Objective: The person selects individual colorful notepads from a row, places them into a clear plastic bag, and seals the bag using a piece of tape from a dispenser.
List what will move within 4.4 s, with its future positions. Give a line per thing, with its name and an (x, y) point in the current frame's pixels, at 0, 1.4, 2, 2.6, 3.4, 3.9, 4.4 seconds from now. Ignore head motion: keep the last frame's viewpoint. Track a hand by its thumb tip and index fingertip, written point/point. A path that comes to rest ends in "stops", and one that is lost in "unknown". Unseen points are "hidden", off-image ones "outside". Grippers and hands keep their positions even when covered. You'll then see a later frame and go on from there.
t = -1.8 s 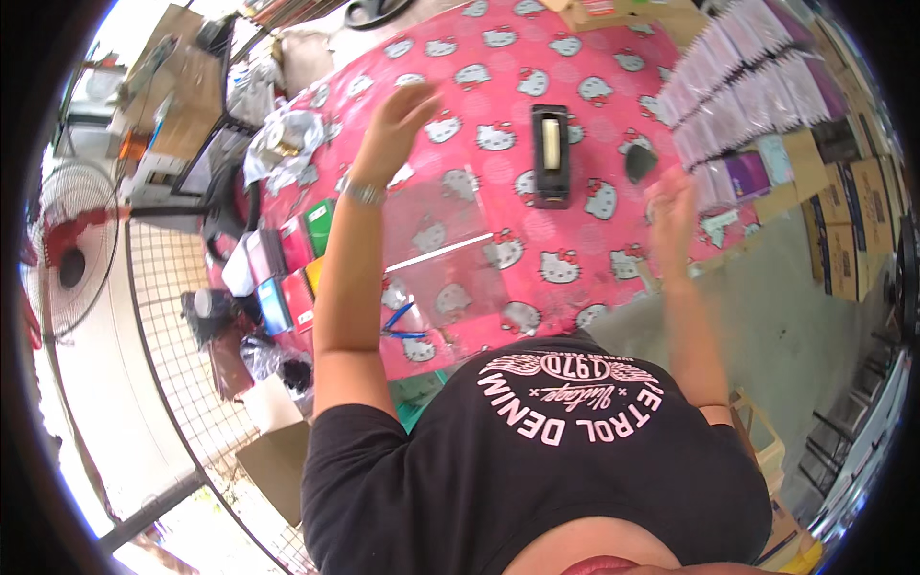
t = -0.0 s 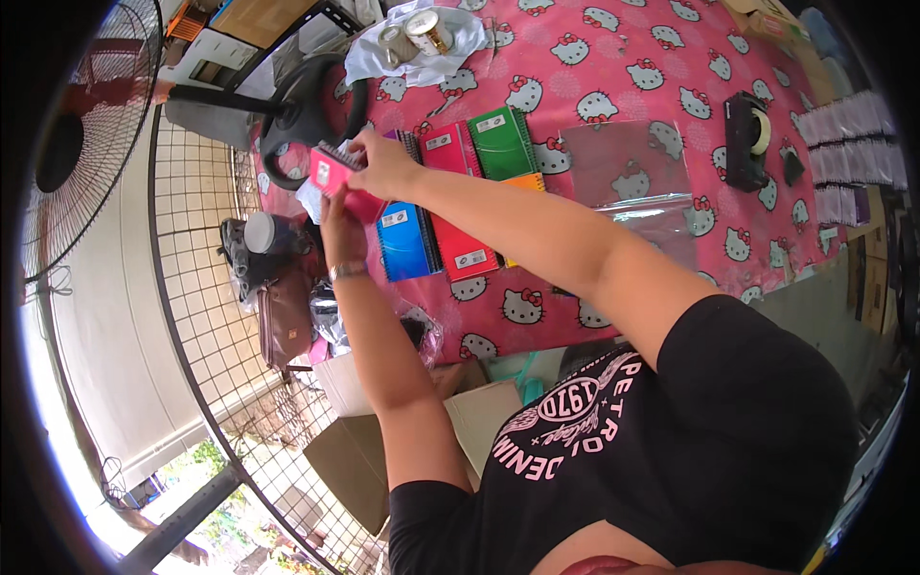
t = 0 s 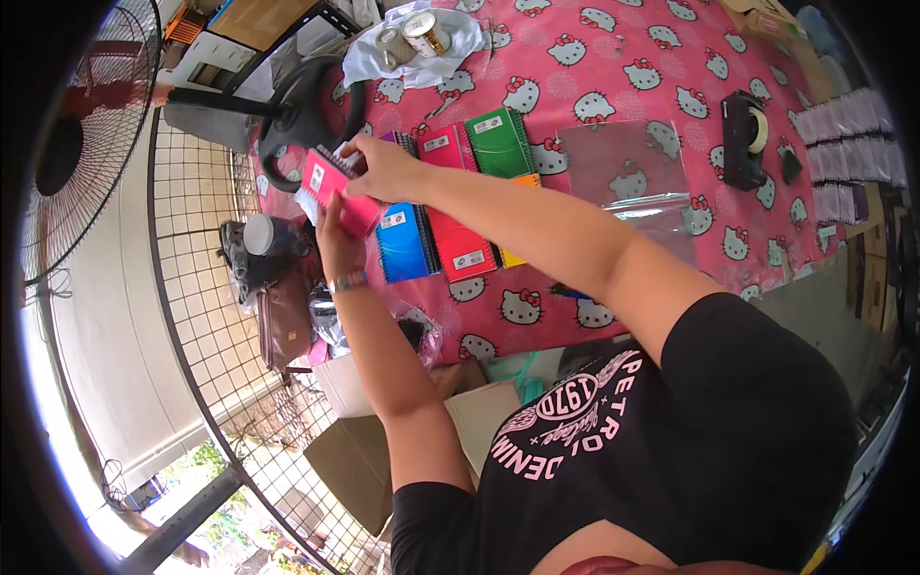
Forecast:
stack of colorful spiral notepads: (342, 193) (478, 300) (467, 322) (476, 332) (615, 256) (650, 248) (644, 248)
left hand: (351, 205)/(344, 187) (443, 313)/(454, 288) (422, 341)/(438, 310) (456, 344)/(460, 325) (597, 276)/(584, 241) (635, 266)/(629, 217) (629, 262)/(634, 233)
right hand: (350, 188)/(356, 153) (470, 236)/(469, 184) (432, 362)/(411, 357) (416, 201)/(419, 189) (624, 287)/(621, 213) (641, 268)/(662, 221) (643, 260)/(661, 226)

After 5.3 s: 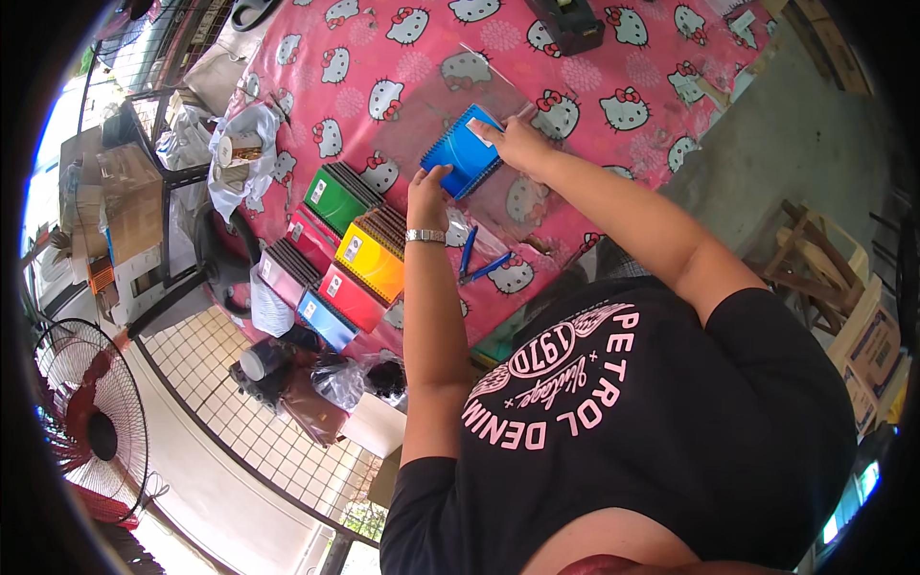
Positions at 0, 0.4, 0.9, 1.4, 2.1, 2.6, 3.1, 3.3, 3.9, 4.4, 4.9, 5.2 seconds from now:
stack of colorful spiral notepads: (464, 152) (469, 147) (470, 145) (470, 145) (470, 145) (470, 145) (462, 151) (455, 160) (472, 144) (466, 149) (484, 134) (479, 130)
clear plastic wrapping sheet: (515, 206) (515, 206) (510, 203) (525, 194) (503, 196) (510, 176) (522, 164) (526, 170) (465, 140) (469, 140) (480, 125) (478, 120)
left hand: (449, 165)/(440, 161) (452, 159)/(448, 158) (467, 227)/(453, 221) (467, 255)/(461, 250) (442, 204)/(440, 200) (419, 202)/(430, 198) (529, 182)/(492, 154) (531, 181)/(491, 153) (522, 180)/(494, 149) (424, 168)/(425, 156) (461, 150)/(459, 144) (467, 151)/(462, 151)
right hand: (473, 125)/(503, 135) (500, 123)/(513, 136) (513, 236)/(512, 220) (501, 236)/(500, 227) (516, 178)/(488, 140) (528, 112)/(516, 100) (458, 125)/(444, 109) (450, 152)/(447, 141) (440, 97)/(435, 95) (476, 141)/(463, 132) (489, 212)/(480, 174) (469, 213)/(458, 163)

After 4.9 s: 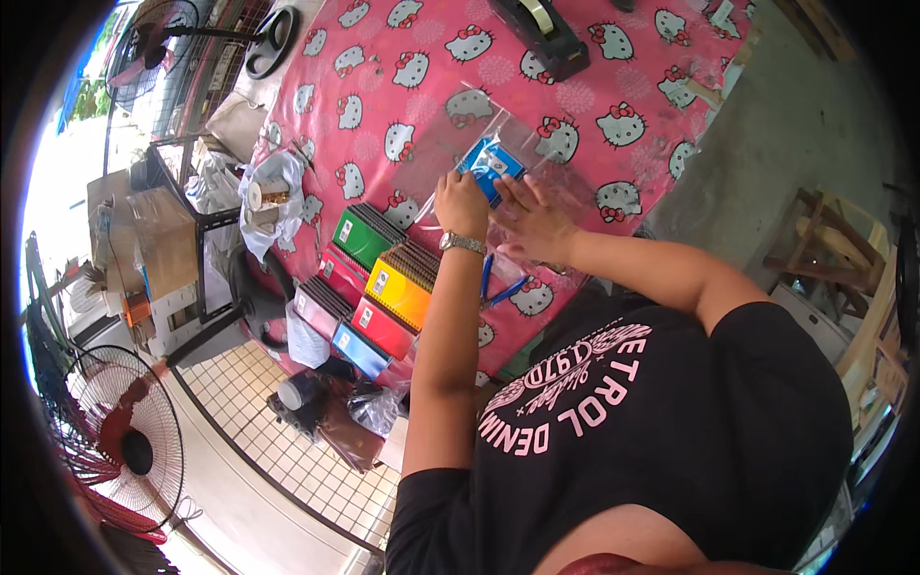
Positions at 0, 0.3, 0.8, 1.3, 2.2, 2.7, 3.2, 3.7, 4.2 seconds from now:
stack of colorful spiral notepads: (490, 167) (486, 163) (480, 174) (480, 184) (491, 180) (510, 213) (508, 204) (508, 199) (502, 199)
clear plastic wrapping sheet: (486, 158) (484, 153) (480, 172) (481, 186) (491, 177) (510, 203) (508, 197) (507, 193) (499, 191)
left hand: (472, 183)/(470, 177) (477, 184)/(474, 184) (497, 197)/(469, 177) (498, 207)/(477, 183) (489, 218)/(474, 183) (492, 255)/(476, 228) (509, 248)/(502, 214) (522, 251)/(534, 209) (525, 242)/(531, 205)
right hand: (503, 239)/(490, 204) (485, 242)/(470, 196) (567, 51)/(568, 57) (484, 180)/(494, 170) (464, 161)/(485, 151) (562, 212)/(548, 196) (549, 135)/(540, 114) (579, 75)/(580, 80) (512, 199)/(523, 182)

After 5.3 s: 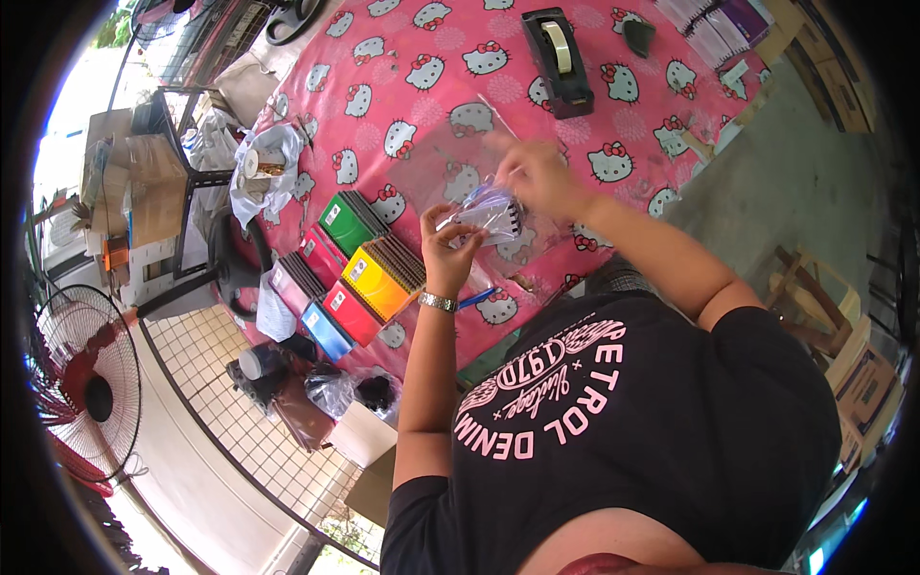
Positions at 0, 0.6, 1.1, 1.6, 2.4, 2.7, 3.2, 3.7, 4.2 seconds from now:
stack of colorful spiral notepads: (490, 214) (492, 216) (495, 218) (482, 224) (496, 221) (494, 228) (498, 231) (504, 233) (500, 225)
clear plastic wrapping sheet: (486, 210) (490, 210) (494, 216) (482, 224) (492, 213) (494, 225) (498, 228) (504, 233) (499, 220)
left hand: (483, 237)/(476, 229) (483, 233)/(471, 210) (486, 233)/(474, 207) (492, 264)/(489, 258) (461, 224)/(450, 211) (455, 260)/(464, 240) (512, 265)/(496, 244) (512, 259)/(494, 235) (547, 257)/(514, 224)
right hand: (510, 170)/(504, 149) (584, 93)/(583, 95) (484, 219)/(491, 193) (480, 248)/(449, 215) (512, 195)/(516, 186) (531, 236)/(514, 223) (548, 241)/(519, 224) (541, 258)/(512, 243) (580, 89)/(578, 94)

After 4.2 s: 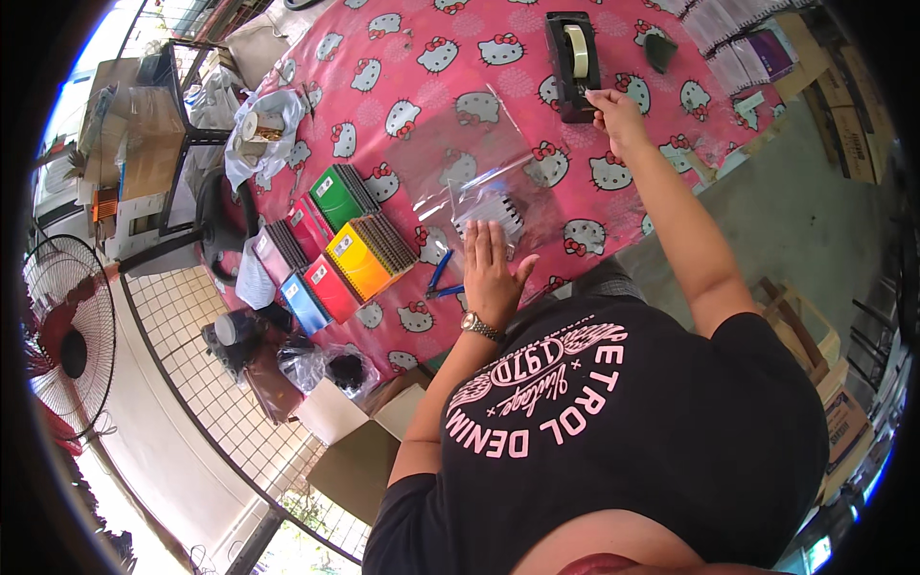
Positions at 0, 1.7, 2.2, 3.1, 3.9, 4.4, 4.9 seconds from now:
stack of colorful spiral notepads: (490, 218) (489, 226) (476, 218) (491, 217) (502, 210) (810, 69) (742, 62)
clear plastic wrapping sheet: (490, 214) (489, 226) (474, 215) (488, 214) (502, 210) (810, 69) (742, 62)
left hand: (534, 256)/(504, 220) (484, 246)/(476, 218) (480, 231)/(474, 223) (473, 223)/(468, 209) (470, 219)/(469, 195) (508, 219)/(506, 203) (337, 275)/(333, 264)
right hand: (590, 94)/(587, 99) (510, 243)/(477, 197) (491, 212)/(470, 175) (483, 186)/(486, 179) (510, 231)/(499, 184) (822, 72)/(813, 77) (730, 75)/(730, 72)

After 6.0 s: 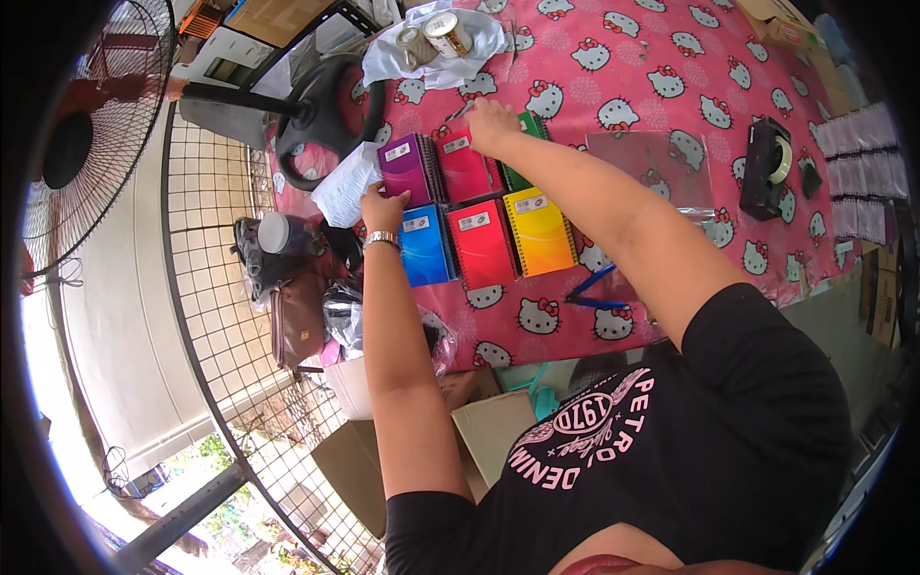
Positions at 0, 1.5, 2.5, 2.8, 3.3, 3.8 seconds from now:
stack of colorful spiral notepads: (405, 170) (456, 265) (468, 332) (469, 338) (465, 346) (508, 348)
green spiral notepad: (523, 141) (526, 146) (468, 336) (470, 344) hidden hidden
yellow spiral notepad: (540, 231) (540, 231) (477, 252) (475, 256) (464, 352) (517, 355)
blue spiral notepad: (423, 246) (423, 246) (423, 246) (423, 246) (420, 249) (461, 326)
left hand: (404, 194)/(381, 187) (442, 269)/(437, 251) (460, 331)/(447, 321) (453, 342)/(456, 325) (449, 354)/(452, 333) (439, 368)/(461, 323)
right hand: (473, 136)/(470, 128) (510, 126)/(517, 104) (485, 241)/(498, 199) (476, 240)/(483, 201) (426, 244)/(441, 203) (470, 304)/(449, 246)

